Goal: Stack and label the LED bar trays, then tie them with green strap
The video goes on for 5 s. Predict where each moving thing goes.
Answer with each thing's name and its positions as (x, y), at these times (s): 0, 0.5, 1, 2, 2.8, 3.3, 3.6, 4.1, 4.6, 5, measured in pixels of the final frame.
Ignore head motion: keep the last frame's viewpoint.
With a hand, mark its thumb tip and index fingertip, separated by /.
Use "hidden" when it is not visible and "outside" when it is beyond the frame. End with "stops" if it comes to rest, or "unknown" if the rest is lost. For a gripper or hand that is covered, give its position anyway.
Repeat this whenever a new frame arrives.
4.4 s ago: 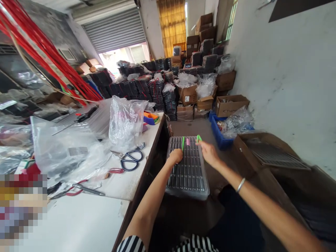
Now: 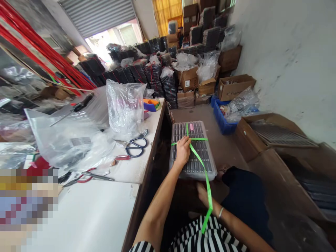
green plastic strap: (192, 148) (189, 147) (195, 144) (201, 151) (203, 153) (207, 140) (208, 140) (203, 137) (199, 147) (201, 158)
left hand: (188, 145)/(192, 141) (193, 155)/(196, 153) (200, 155)/(204, 152) (209, 164)/(214, 166) (199, 143)/(199, 140) (199, 141)/(198, 137) (201, 141)/(199, 138) (200, 132)/(197, 135) (212, 155)/(210, 154) (216, 172)/(214, 176)

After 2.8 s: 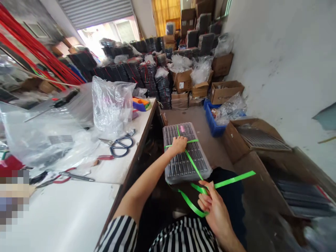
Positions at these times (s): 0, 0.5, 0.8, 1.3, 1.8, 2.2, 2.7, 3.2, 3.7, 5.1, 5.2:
green plastic strap: (188, 155) (193, 142) (194, 142) (189, 139) (183, 149) (184, 160) (184, 163) (183, 162) (185, 157) (183, 154) (183, 153)
left hand: (186, 144)/(186, 142) (186, 143)/(185, 139) (188, 143)/(186, 140) (187, 134)/(184, 137) (193, 157)/(193, 156) (197, 173)/(195, 177) (198, 173)/(198, 181) (191, 185)/(197, 189) (187, 164)/(189, 167) (190, 165)/(189, 170) (191, 164)/(189, 170)
right hand: (212, 181)/(201, 183) (213, 191)/(204, 187) (197, 208)/(188, 209) (193, 213)/(184, 214) (190, 195)/(182, 193) (192, 164)/(189, 159) (202, 189)/(197, 192) (200, 178)/(194, 171) (197, 198)/(198, 208) (190, 185)/(184, 185) (189, 182)/(185, 182)

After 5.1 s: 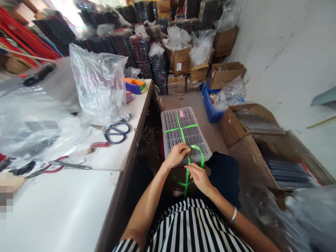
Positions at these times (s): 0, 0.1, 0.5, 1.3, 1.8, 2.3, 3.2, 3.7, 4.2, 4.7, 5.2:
green plastic strap: (184, 139) (184, 138) (184, 135) (184, 141) (184, 140) (186, 142) stops
left hand: (191, 149)/(190, 155) (192, 148)/(190, 155) (189, 144)/(189, 150) (189, 157)/(190, 158) (186, 154)/(192, 156) (190, 159)/(191, 159) (187, 158)/(186, 163) (187, 163)/(187, 170) (194, 162)/(196, 163) (189, 162)/(188, 166) (190, 163)/(189, 167)
right hand: (192, 169)/(185, 168) (191, 166)/(186, 166) (192, 160)/(189, 166) (195, 152)/(192, 155) (190, 159)/(188, 160) (192, 160)/(191, 162) (196, 161)/(196, 161) (197, 171)/(195, 173) (196, 176)/(194, 180) (198, 175)/(197, 180) (192, 160)/(192, 162)

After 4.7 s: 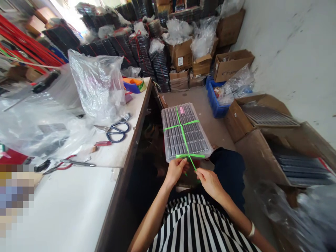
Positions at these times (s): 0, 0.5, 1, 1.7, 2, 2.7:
green plastic strap: (185, 142) (185, 140) (185, 138) (184, 135) (184, 137) (184, 138)
left hand: (188, 158)/(188, 162) (189, 159)/(187, 163) (190, 162)/(193, 157) (192, 146)/(193, 145) (189, 154)/(192, 147) (187, 156)/(191, 157)
right hand: (197, 171)/(196, 176) (192, 156)/(191, 159) (194, 158)/(193, 160) (197, 155)/(193, 150) (192, 151)/(192, 154) (195, 153)/(190, 153)

